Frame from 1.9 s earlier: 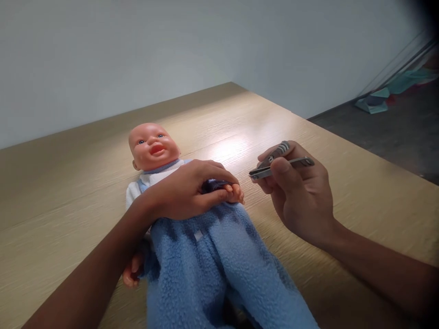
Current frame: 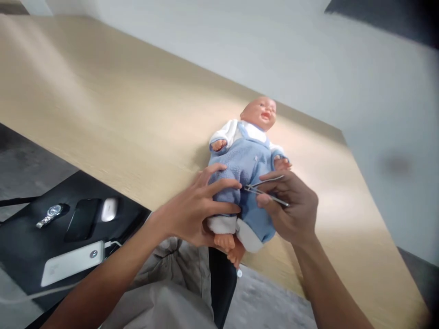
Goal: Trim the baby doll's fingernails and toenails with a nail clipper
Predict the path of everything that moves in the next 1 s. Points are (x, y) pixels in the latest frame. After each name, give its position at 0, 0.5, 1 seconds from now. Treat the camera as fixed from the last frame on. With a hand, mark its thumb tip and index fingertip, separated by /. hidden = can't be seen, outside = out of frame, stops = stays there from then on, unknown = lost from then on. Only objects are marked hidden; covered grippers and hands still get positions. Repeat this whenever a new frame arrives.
metal nail clipper: (264, 189) (275, 188) (291, 247)
left hand: (228, 239)/(237, 212) (243, 231)/(251, 201) (261, 234)/(258, 221)
right hand: (252, 193)/(260, 182) (268, 186)/(271, 180) (290, 275)/(284, 238)

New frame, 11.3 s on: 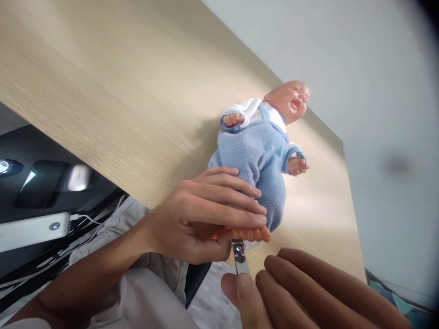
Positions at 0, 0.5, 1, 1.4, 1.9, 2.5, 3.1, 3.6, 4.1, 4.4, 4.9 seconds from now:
metal nail clipper: hidden hidden (379, 296) outside outside (231, 321) (235, 324) (239, 320) (237, 328) outside outside
baby doll in blue overalls: (257, 154) (261, 149) (273, 149) (276, 155) (288, 165) (295, 169) (290, 166) (290, 166) (291, 167) (288, 167) (287, 167)
left hand: (242, 229)/(267, 231) (242, 231)/(273, 231) (236, 223)/(237, 237) (207, 244)/(237, 249) (224, 245)/(244, 239) (231, 257)/(242, 249) (231, 251)/(239, 247) (231, 255)/(240, 245) (232, 258)/(240, 246) (231, 261)/(240, 246) (228, 264)/(240, 252)

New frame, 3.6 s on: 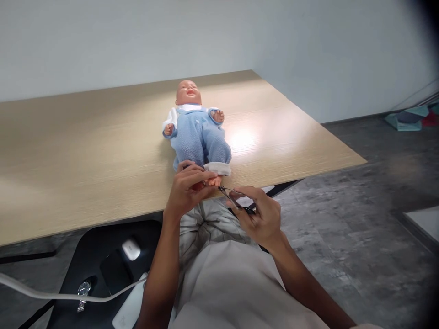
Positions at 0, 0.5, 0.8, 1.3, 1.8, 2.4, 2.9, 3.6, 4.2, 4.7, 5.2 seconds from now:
metal nail clipper: (230, 196) (228, 198) (227, 197) (231, 195) (231, 186) (230, 189) (225, 187) (227, 186) (225, 185) (218, 186) (210, 181)
left hand: (216, 183)/(217, 177) (217, 184)/(217, 177) (219, 185)/(218, 177) (220, 188)/(219, 179) (219, 187)/(219, 179) (220, 189)/(220, 178) (221, 189)/(220, 179) (219, 188)/(221, 179) (218, 187)/(220, 180) (217, 187)/(218, 183) (213, 187)/(213, 189)
right hand: (230, 200)/(234, 192) (226, 202)/(231, 196) (223, 200)/(228, 197) (225, 201)/(235, 189) (229, 193)/(233, 181) (223, 196)/(230, 183) (218, 197)/(224, 186) (221, 193)/(228, 183) (219, 191)/(224, 183) (211, 193)/(216, 185) (206, 186)/(211, 184)

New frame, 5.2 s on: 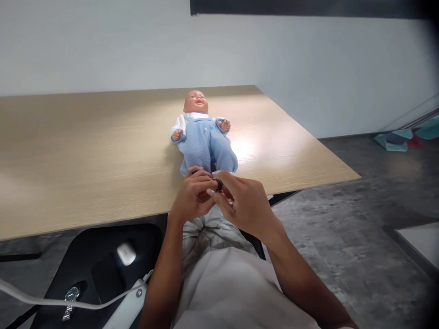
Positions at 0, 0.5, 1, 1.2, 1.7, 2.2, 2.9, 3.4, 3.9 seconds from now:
metal nail clipper: (219, 186) (229, 197) (221, 207) (222, 208) (216, 207) (212, 203) (217, 170) (211, 170) (204, 172)
left hand: (219, 192)/(219, 194) (222, 191)/(225, 186) (218, 191)/(224, 187) (218, 190)/(225, 187) (217, 190)/(225, 188) (215, 191)/(224, 187) (215, 190)/(213, 187) (214, 190)/(210, 187) (215, 190)/(209, 185)
right hand: (215, 190)/(220, 189) (226, 203)/(228, 192) (227, 207)/(220, 204) (227, 207)/(218, 204) (222, 206)/(212, 205) (217, 203)/(211, 204) (208, 179)/(226, 179) (205, 179)/(223, 179) (203, 181)/(215, 180)

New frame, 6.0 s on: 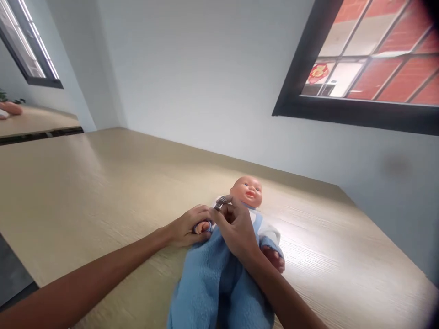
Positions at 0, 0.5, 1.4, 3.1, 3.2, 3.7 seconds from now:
metal nail clipper: (222, 203) (210, 205) (213, 200) (204, 230) (200, 229) (186, 230)
baby doll in blue overalls: (230, 260) (216, 247) (209, 236) (203, 237) stops
left hand: (211, 234)/(213, 225) (209, 236)/(212, 225) (210, 227)/(213, 216) stops
right hand: (209, 204)/(218, 206) (201, 212)/(211, 211) (211, 203)/(214, 198) (207, 228)/(202, 226) (202, 229)/(198, 229) (190, 228)/(187, 236)

